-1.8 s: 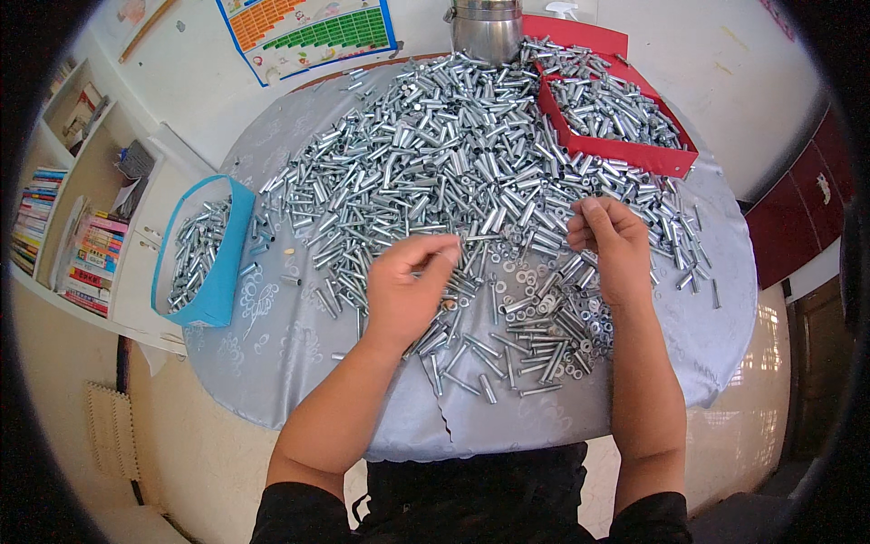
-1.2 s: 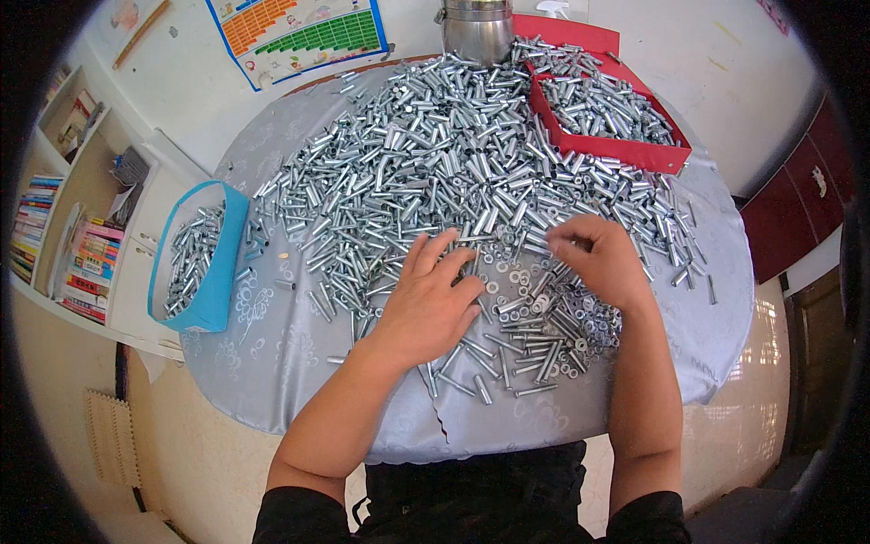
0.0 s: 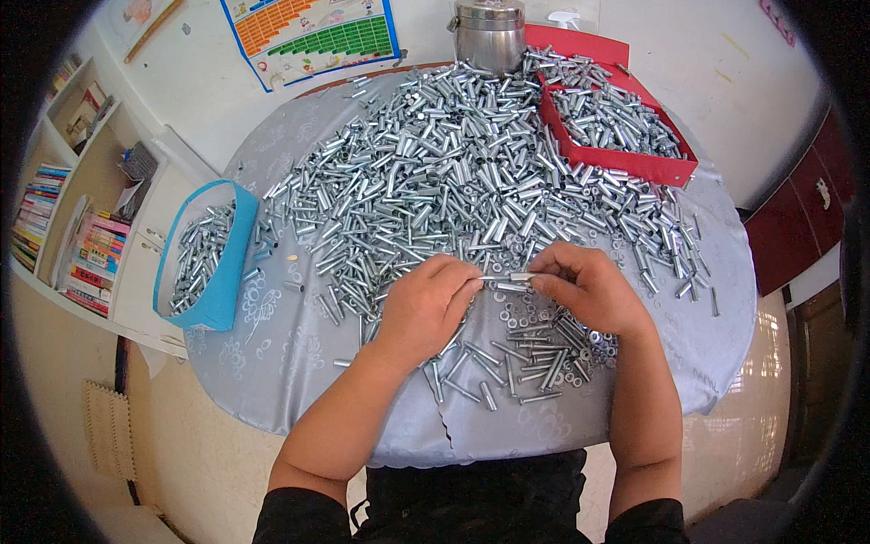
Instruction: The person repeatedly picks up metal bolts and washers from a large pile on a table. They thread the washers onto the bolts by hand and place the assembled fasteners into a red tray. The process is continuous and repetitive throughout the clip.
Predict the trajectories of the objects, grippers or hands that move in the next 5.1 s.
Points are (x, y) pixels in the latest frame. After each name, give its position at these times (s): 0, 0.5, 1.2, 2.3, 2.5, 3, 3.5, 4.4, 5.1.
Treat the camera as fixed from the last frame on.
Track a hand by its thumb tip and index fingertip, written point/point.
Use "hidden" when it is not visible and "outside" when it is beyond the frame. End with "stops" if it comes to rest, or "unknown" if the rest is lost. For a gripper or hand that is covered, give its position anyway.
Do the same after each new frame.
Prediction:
steel bolt: (484, 279) (490, 277) (485, 267) (487, 270) (489, 271) (493, 274) (493, 272) (493, 273) (466, 246)
steel sleeve tube: (522, 277) (505, 275) (489, 267) (491, 270) (493, 271) (496, 274) (495, 272) (496, 273) (469, 245)
flat washer: hidden hidden hidden (536, 272) (529, 268) (519, 271) (519, 269) (513, 272) (483, 239)
left hand: (475, 286)/(474, 274) (477, 287)/(480, 269) (475, 277)/(481, 264) (476, 276)/(480, 265) (477, 276)/(482, 265) (476, 277)/(484, 267) (474, 276)/(483, 265) (478, 281)/(485, 267) (451, 256)/(454, 243)
right hand: (538, 285)/(536, 274) (529, 280)/(525, 271) (554, 260)/(553, 251) (548, 278)/(548, 272) (540, 265)/(540, 263) (528, 270)/(527, 266) (526, 270)/(525, 267) (521, 279)/(519, 271) (507, 299)/(499, 292)

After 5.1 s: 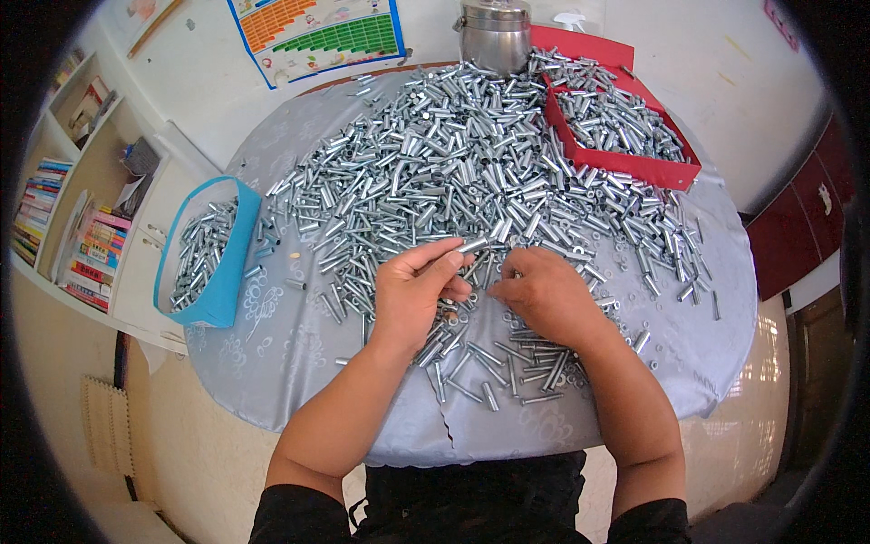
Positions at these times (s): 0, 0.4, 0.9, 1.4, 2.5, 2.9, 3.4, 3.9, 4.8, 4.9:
steel bolt: (470, 246) (485, 254) (489, 265) (490, 265) (494, 270) stops
steel sleeve tube: (473, 245) (488, 254) (492, 265) (493, 265) (496, 269) stops
flat washer: (488, 239) (503, 250) (507, 261) (508, 262) (513, 268) stops
small hex nut: hidden hidden hidden hidden hidden (533, 284) (527, 262) (522, 269) stops
left hand: (455, 256)/(459, 243) (467, 265)/(471, 250) (473, 272)/(480, 258) (474, 272)/(480, 258) (479, 277)/(486, 262) stops
right hand: (510, 300)/(502, 293) (524, 269)/(524, 260) (520, 269)/(522, 259) (522, 268)/(523, 259) (523, 275)/(519, 264) (546, 296)/(537, 278) (532, 273)/(530, 256) (523, 282)/(524, 280) (523, 278)/(524, 265) (522, 276)/(523, 261)

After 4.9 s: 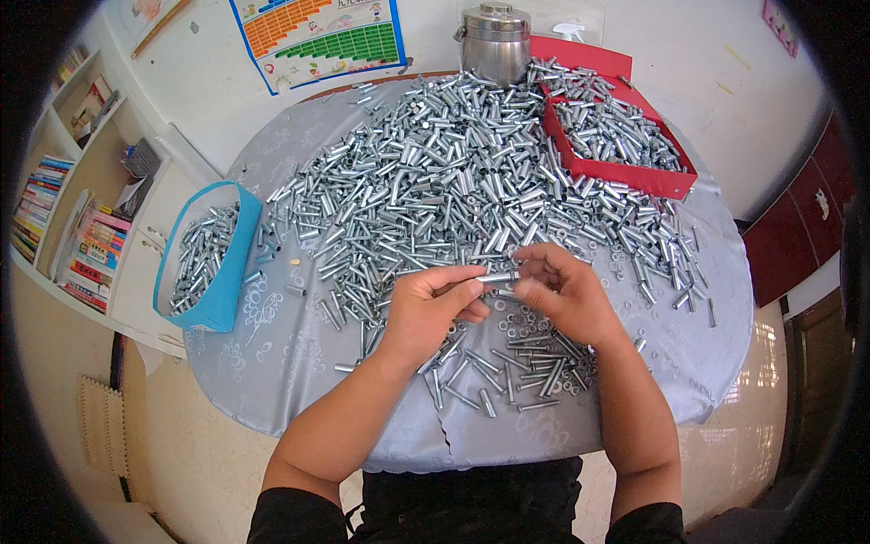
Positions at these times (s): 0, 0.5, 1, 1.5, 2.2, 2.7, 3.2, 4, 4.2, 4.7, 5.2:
steel bolt: hidden hidden hidden hidden hidden hidden hidden (462, 285) (468, 270) (485, 276) (485, 279)
steel sleeve tube: hidden hidden hidden hidden hidden hidden hidden (529, 254) (533, 256) (520, 263) (493, 279)
right hand: (519, 285)/(520, 270) (521, 287)/(523, 286) (519, 287)/(518, 282) (520, 278)/(515, 275) (604, 216)/(582, 205) (565, 241)/(562, 244) (537, 274)/(538, 265) (535, 269)/(528, 253) (543, 256)/(537, 241) (532, 264)/(529, 253) (517, 287)/(514, 276)

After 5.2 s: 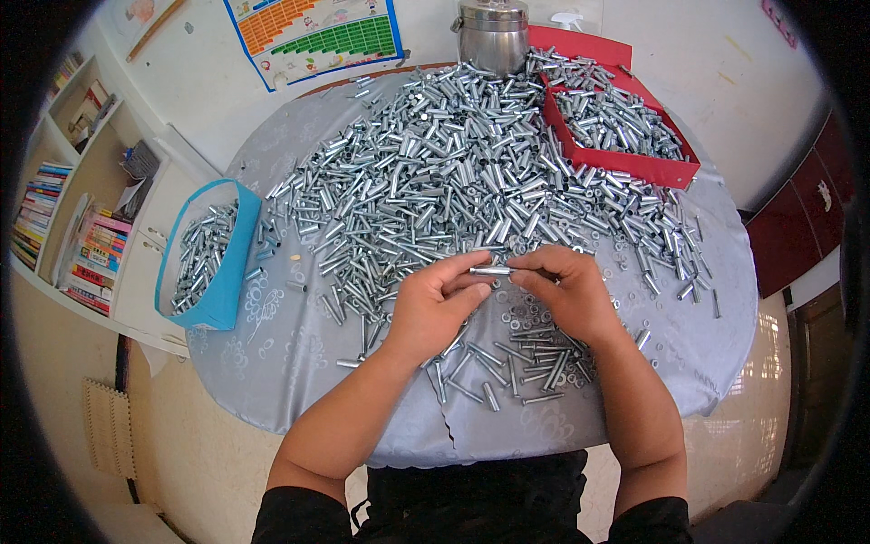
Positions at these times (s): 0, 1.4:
left hand: (483, 287)/(487, 261) (473, 273)/(480, 257)

